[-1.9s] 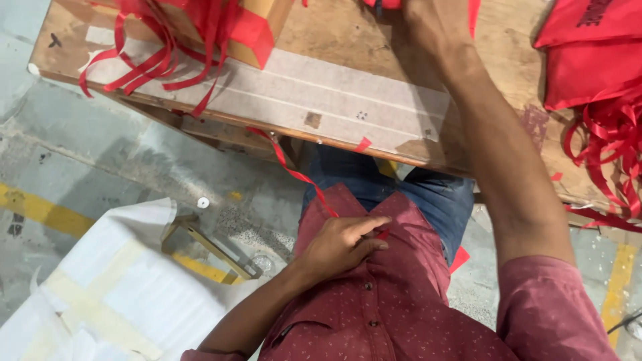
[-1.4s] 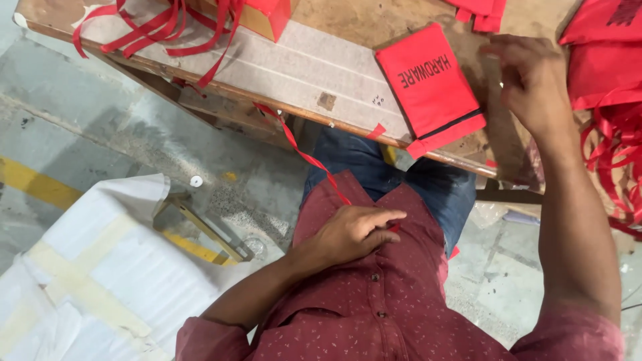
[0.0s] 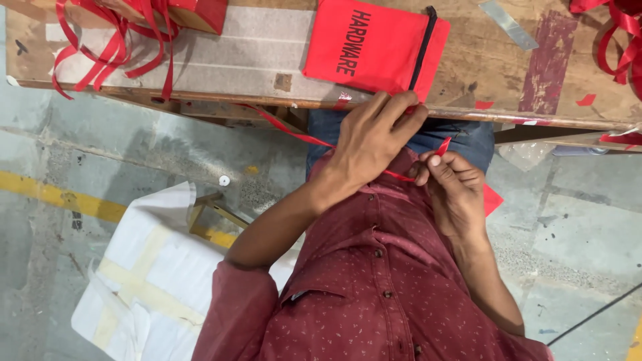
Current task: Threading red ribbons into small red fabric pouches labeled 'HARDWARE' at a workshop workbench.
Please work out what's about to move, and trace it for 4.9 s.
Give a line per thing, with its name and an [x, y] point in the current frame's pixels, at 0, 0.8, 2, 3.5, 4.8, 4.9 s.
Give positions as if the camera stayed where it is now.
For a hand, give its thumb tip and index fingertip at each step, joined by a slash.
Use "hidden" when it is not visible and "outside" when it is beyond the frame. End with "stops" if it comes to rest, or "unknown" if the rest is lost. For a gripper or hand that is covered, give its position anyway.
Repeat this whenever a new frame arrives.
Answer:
red HARDWARE zipper pouch: [376, 50] [381, 75] stops
long red ribbon: [323, 143] [304, 141] stops
left hand: [405, 131]/[422, 109] [378, 150]/[377, 131] [379, 151]/[379, 141] [379, 151]/[379, 136] [377, 148]/[375, 141] [377, 148]/[375, 140]
right hand: [436, 161]/[426, 158] [407, 136]/[397, 140] [404, 138]/[396, 140] [403, 138]/[395, 144] [406, 157]/[396, 167] [407, 157]/[397, 166]

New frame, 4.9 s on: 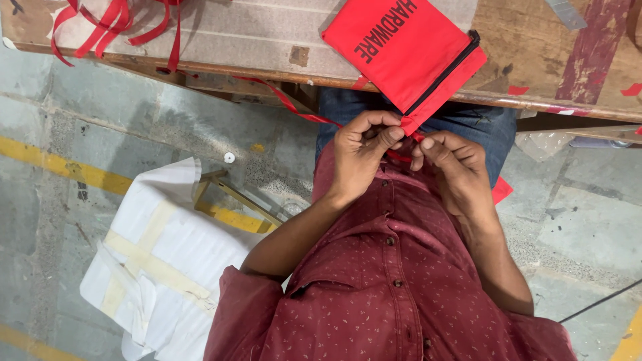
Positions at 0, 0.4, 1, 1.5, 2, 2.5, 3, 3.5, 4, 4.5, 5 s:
red HARDWARE zipper pouch: [404, 52] [404, 53] [402, 55] [402, 56] [403, 57] [402, 57] [401, 57] [399, 57] [391, 60] [379, 55] [400, 95]
long red ribbon: [316, 118] [316, 117] [318, 120] [316, 119] [317, 120] [315, 119] [315, 120] [337, 111] [309, 125] [297, 138] [283, 150]
left hand: [398, 131]/[396, 123] [398, 132]/[396, 123] [396, 132]/[394, 118] [401, 134]/[406, 119] [400, 134]/[406, 120] [401, 135]/[405, 120] [391, 131]/[395, 121] [375, 134]/[377, 136] [382, 138]/[381, 136] [372, 139]/[373, 126] [403, 158]/[408, 152]
right hand: [430, 143]/[419, 152] [427, 142]/[416, 150] [417, 141]/[408, 143] [420, 139]/[411, 134] [419, 138]/[430, 119] [410, 138]/[436, 98] [410, 135]/[425, 106] [399, 145]/[443, 120] [401, 161]/[405, 129] [385, 135]/[378, 122] [453, 125]/[463, 120]

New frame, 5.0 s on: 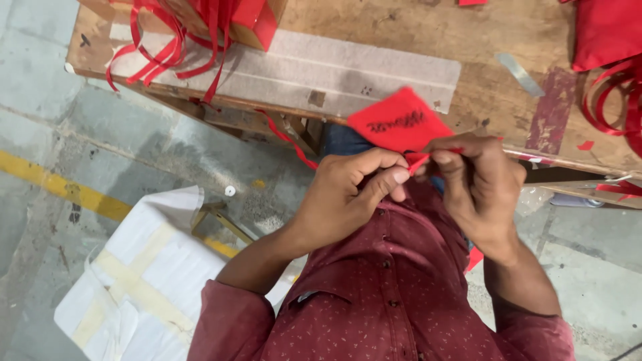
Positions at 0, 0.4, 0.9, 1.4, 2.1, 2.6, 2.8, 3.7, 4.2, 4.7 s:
red HARDWARE zipper pouch: [401, 125] [437, 151] [453, 204] [440, 232] [409, 138] [434, 208] [415, 217] [418, 218] [423, 183] [427, 181]
long red ribbon: [306, 160] [314, 155] [326, 160] [335, 163] [322, 172] [323, 178] [326, 167] [325, 166] [324, 163] [325, 158]
left hand: [403, 173]/[406, 170] [421, 163]/[434, 176] [458, 157]/[478, 156] [465, 182]/[476, 191] [449, 192]/[465, 172] [447, 183]/[444, 173] [445, 168]/[455, 172] [452, 180]/[457, 171] [437, 169]/[451, 166] [446, 191]/[453, 173]
right hand: [441, 151]/[448, 148] [503, 179]/[498, 178] [521, 168]/[530, 175] [489, 183]/[495, 165] [468, 157]/[462, 156] [449, 178]/[458, 150] [448, 178]/[478, 157] [463, 165]/[472, 171] [447, 194]/[454, 189] [457, 163]/[457, 160]

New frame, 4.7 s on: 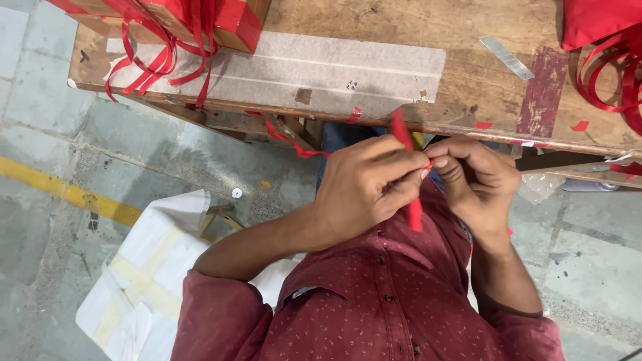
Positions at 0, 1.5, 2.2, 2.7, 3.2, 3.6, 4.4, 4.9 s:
red HARDWARE zipper pouch: [406, 170] [400, 164] [406, 171] [422, 156] outside outside stops
long red ribbon: [306, 153] [305, 154] [300, 154] [314, 157] [403, 104] [410, 112] [408, 128] [398, 146]
silver cutter blade: [507, 58] [507, 58] [507, 58] [507, 58] [507, 58] [507, 58] [452, 122] [463, 126]
left hand: [421, 178]/[426, 160] [402, 155]/[412, 159] [398, 154]/[407, 152] [431, 210]/[434, 200] [379, 137]/[383, 132] [390, 138]/[392, 138] [393, 162]/[394, 156] [404, 172]/[384, 152]
right hand: [435, 152]/[435, 148] [423, 161]/[424, 154] [435, 175]/[439, 174] [448, 167]/[453, 149] outside [484, 100]/[524, 61] [480, 145]/[480, 119] [492, 147]/[485, 143]

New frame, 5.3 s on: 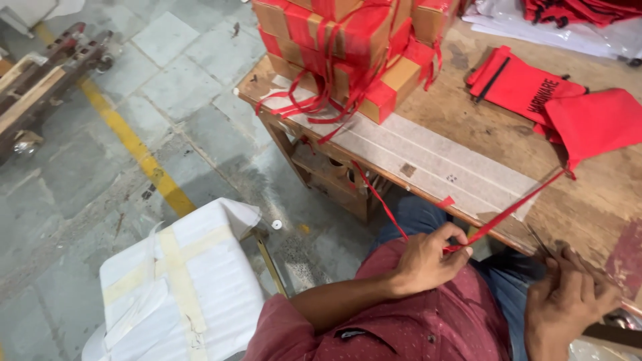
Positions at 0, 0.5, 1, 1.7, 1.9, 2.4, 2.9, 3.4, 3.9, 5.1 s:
long red ribbon: [480, 233] [497, 226] [506, 248] [509, 249] [511, 249] [515, 234] [512, 244] [517, 250] [519, 246] [513, 231]
silver cutter blade: [540, 242] [548, 240] [552, 240] [555, 262] [547, 256] [524, 240] [508, 234] [508, 241] [508, 247] [504, 242]
left hand: [470, 251]/[460, 241] [477, 245]/[469, 247] [482, 266]/[490, 258] [498, 268]/[494, 259] [497, 268]/[495, 259] [498, 252]/[497, 247] [491, 253]/[489, 249] [498, 255]/[511, 226] [508, 267]/[521, 257] [509, 253]/[508, 246]
right hand: [555, 280]/[554, 273] [567, 281]/[562, 274] [573, 274]/[573, 266] [564, 287]/[563, 283] [544, 284]/[541, 276] [512, 263]/[499, 261] [502, 259]/[512, 252] [514, 273]/[523, 259] [511, 270]/[520, 263] [519, 265]/[523, 263]

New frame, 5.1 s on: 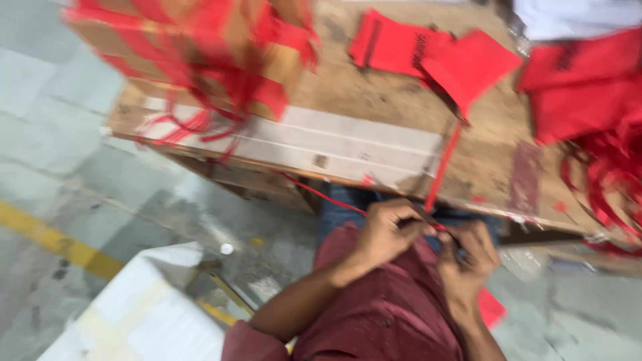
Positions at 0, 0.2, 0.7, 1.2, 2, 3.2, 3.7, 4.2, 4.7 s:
red HARDWARE zipper pouch: [470, 70] [470, 70] [470, 70] [470, 70] [470, 70] hidden [479, 60] [620, 71] hidden
long red ribbon: [429, 204] [431, 202] [433, 203] [426, 193] [409, 190] [341, 223] [325, 218] [317, 210] [316, 210]
silver cutter blade: [425, 217] [428, 211] [433, 215] [430, 210] [479, 224] hidden [487, 153] stops
left hand: [432, 226]/[429, 220] [436, 229]/[432, 217] [435, 225]/[429, 218] [433, 217]/[427, 214] [417, 215]/[419, 216] [434, 279]/[433, 237] [412, 277]/[412, 244] stops
right hand: [445, 232]/[446, 230] [445, 230]/[450, 227] [449, 228]/[453, 223] [448, 226]/[451, 222] [494, 234]/[491, 235] unknown

